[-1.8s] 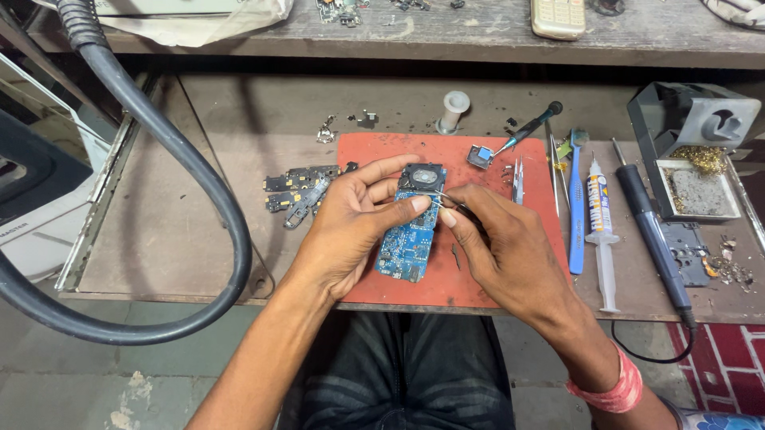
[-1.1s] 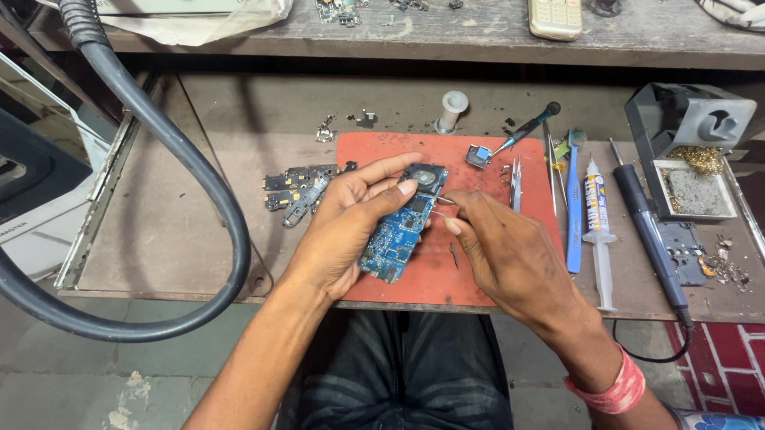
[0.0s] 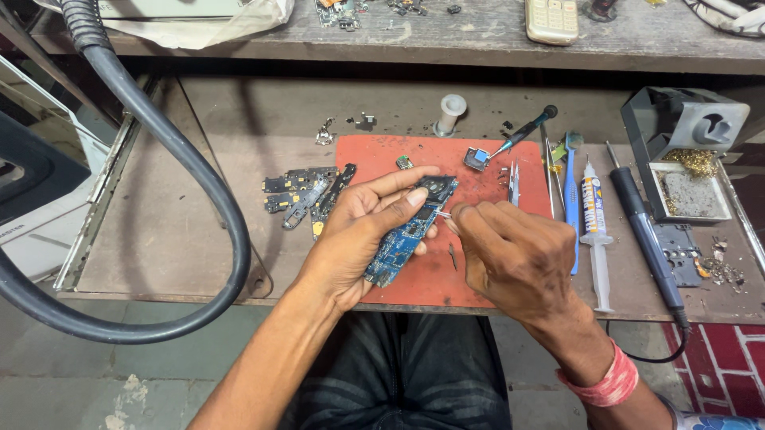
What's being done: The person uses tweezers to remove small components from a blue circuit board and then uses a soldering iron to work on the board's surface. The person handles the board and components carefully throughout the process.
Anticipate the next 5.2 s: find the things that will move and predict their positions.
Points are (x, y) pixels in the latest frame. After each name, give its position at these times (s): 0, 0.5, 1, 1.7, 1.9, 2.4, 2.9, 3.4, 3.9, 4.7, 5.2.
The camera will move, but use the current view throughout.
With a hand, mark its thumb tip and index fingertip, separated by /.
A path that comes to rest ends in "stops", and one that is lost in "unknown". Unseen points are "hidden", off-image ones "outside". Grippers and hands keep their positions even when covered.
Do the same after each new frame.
black-handled metal tweezers: (447, 215) (443, 216) (443, 217) (445, 213) (445, 212) (447, 214) (444, 211) (460, 234) (443, 208) (442, 214) (450, 228)
left hand: (421, 196)/(440, 173) (421, 194)/(425, 157) (416, 189)/(427, 160) (418, 185)/(424, 142) (417, 186)/(424, 135) (421, 187)/(424, 143) (425, 189)/(426, 144) (423, 191)/(425, 144) (419, 184)/(422, 142) (420, 190)/(421, 147) (419, 193)/(426, 152)
right hand: (467, 220)/(465, 221) (451, 224)/(465, 253) (453, 221)/(435, 251) (446, 224)/(448, 206) (448, 225)/(450, 204) (455, 220)/(456, 201) (450, 218)/(469, 245) (461, 213)/(446, 253) (448, 222)/(443, 204) (450, 223)/(451, 243) (458, 218)/(456, 246)

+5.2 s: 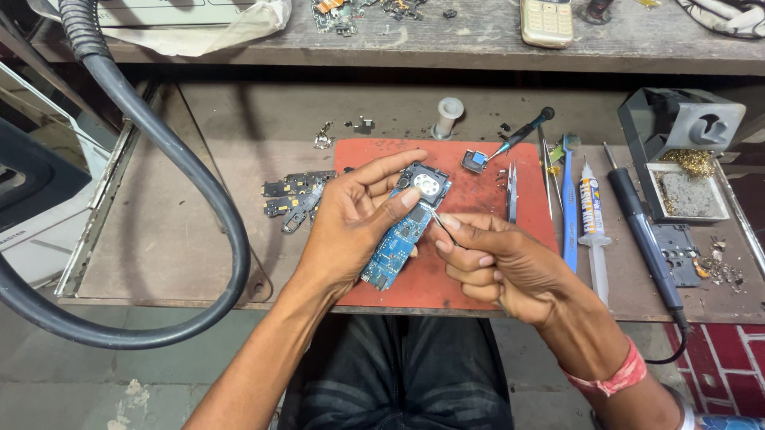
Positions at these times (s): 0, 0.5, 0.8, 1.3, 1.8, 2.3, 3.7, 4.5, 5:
black-handled metal tweezers: (447, 231) (464, 243) (439, 213) (445, 215) (440, 212) (437, 204) (438, 211) (437, 207) (434, 204)
left hand: (416, 196)/(423, 155) (420, 193)/(427, 150) (414, 192)/(418, 153) (412, 189)/(420, 153) (410, 190)/(417, 152) (407, 187)/(413, 150) (425, 203)/(413, 154) (417, 191)/(416, 142) (409, 186)/(408, 143)
right hand: (455, 220)/(453, 248) (465, 213)/(443, 245) (452, 219)/(438, 237) (438, 224)/(436, 215) (434, 224)/(437, 213) (433, 223)/(440, 199) (445, 220)/(454, 220) (448, 204)/(449, 241) (444, 213)/(435, 220)

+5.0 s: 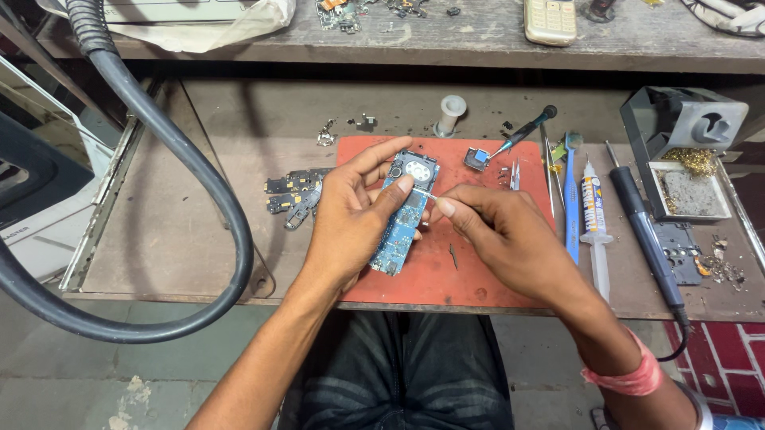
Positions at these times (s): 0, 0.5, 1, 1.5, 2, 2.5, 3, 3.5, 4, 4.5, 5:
blue circuit board: (404, 214) (406, 214) (407, 216) (409, 219) (409, 216) (409, 214) (413, 216) (412, 214) (417, 208) (415, 201) (422, 203)
black-handled metal tweezers: (436, 199) (437, 195) (440, 197) (441, 200) (437, 201) (447, 197) (437, 192) (439, 194) (447, 202) (462, 215) (446, 183)
left hand: (411, 181)/(411, 140) (411, 178)/(408, 139) (412, 181)/(414, 148) (418, 186)/(419, 143) (417, 185)/(419, 143) (410, 184)/(404, 144) (410, 187)/(396, 153) (415, 188)/(401, 151) (420, 184)/(407, 144) (415, 178)/(399, 139) (414, 183)/(391, 150)
right hand: (446, 209)/(437, 216) (442, 210)/(445, 190) (452, 205)/(453, 193) (451, 205)/(460, 220) (451, 206)/(451, 241) (437, 207)/(443, 197) (437, 203)/(452, 200) (446, 198)/(453, 222) (456, 194)/(458, 228) (458, 190)/(439, 220) (451, 196)/(458, 192)

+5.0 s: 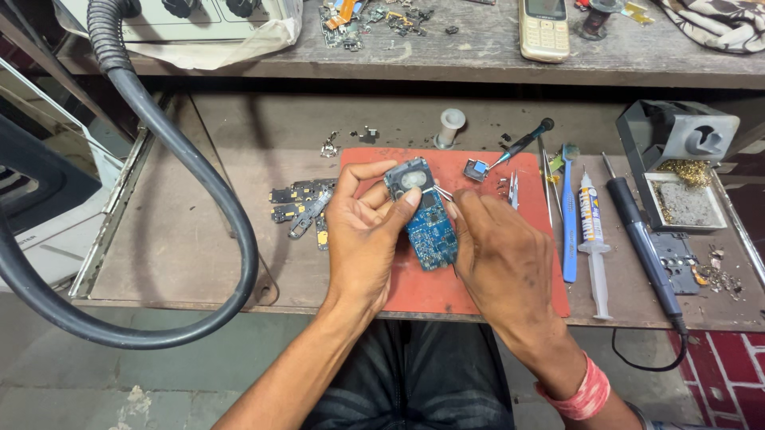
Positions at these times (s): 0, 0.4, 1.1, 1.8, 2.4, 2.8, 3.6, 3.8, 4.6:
blue circuit board: (423, 214) (425, 218) (427, 226) (423, 231) (421, 236) (416, 237) (414, 239) (411, 241) (407, 233)
black-handled metal tweezers: (446, 195) (445, 197) (472, 223) (464, 224) (440, 214) (436, 214) (434, 219) (427, 228) (428, 215)
left hand: (415, 194)/(393, 163) (415, 197)/(392, 171) (421, 192)/(417, 178) (423, 196)/(420, 181) (409, 193)/(418, 186) (405, 193)/(412, 185) (408, 191)/(421, 198) (410, 193)/(423, 201) (395, 189)/(410, 192)
right hand: (451, 208)/(458, 204) (451, 204)/(447, 215) (447, 204)/(449, 225) (443, 209)/(440, 212) (440, 217)/(440, 209) (430, 222)/(427, 206) (431, 230)/(435, 218) (423, 236)/(441, 238) (425, 229)/(439, 220)

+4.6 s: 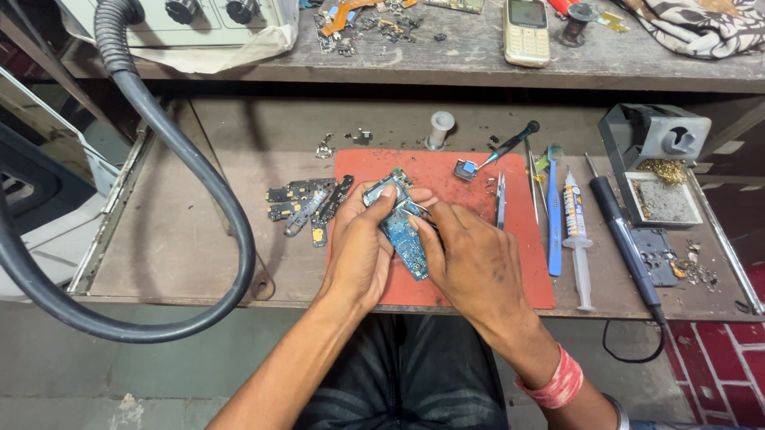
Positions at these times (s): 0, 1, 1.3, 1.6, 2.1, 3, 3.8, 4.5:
blue circuit board: (399, 228) (404, 228) (405, 226) (404, 227) (412, 220) (419, 231) (428, 211) (436, 210)
black-handled metal tweezers: (418, 210) (423, 208) (424, 207) (424, 208) (443, 192) (473, 196) (486, 198) (494, 198)
left hand: (388, 186)/(402, 188) (391, 184)/(405, 187) (392, 184)/(405, 188) (389, 185)/(405, 186) (394, 180)/(407, 173) (428, 191)/(433, 166) (444, 215)/(437, 203) (447, 217)/(446, 202)
right hand: (416, 223)/(429, 215) (424, 219)/(433, 215) (423, 218)/(434, 212) (422, 220)/(437, 217) (444, 196)/(447, 209) (450, 194)/(435, 207) (453, 194)/(456, 213) (465, 191)/(460, 204)

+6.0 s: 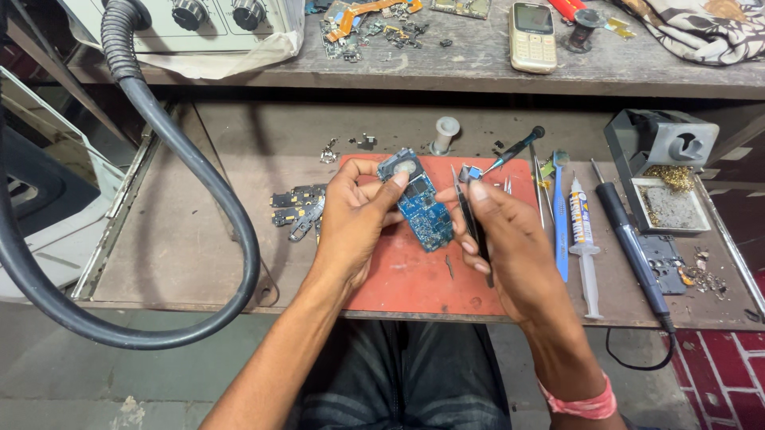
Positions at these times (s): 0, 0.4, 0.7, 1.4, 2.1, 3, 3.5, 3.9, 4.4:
blue circuit board: (417, 201) (419, 203) (422, 207) (430, 219) (425, 227) (417, 231) (420, 210) (423, 209) (430, 200)
black-handled metal tweezers: (473, 226) (453, 210) (447, 198) (462, 205) (472, 215) (462, 219) (452, 209) (440, 196) (447, 190)
left hand: (402, 175)/(390, 171) (410, 181)/(402, 152) (414, 185)/(408, 153) (416, 191)/(425, 165) (412, 194)/(428, 178) (404, 192)/(423, 177) (410, 180)/(421, 156) (415, 183)/(423, 155) (421, 179)/(427, 149)
right hand: (478, 188)/(443, 202) (439, 215)/(454, 213) (442, 201)/(454, 204) (452, 203)/(453, 217) (450, 217)/(454, 236) (443, 219)/(442, 227) (440, 213)/(451, 208) (442, 205)/(459, 208) (446, 198)/(457, 207)

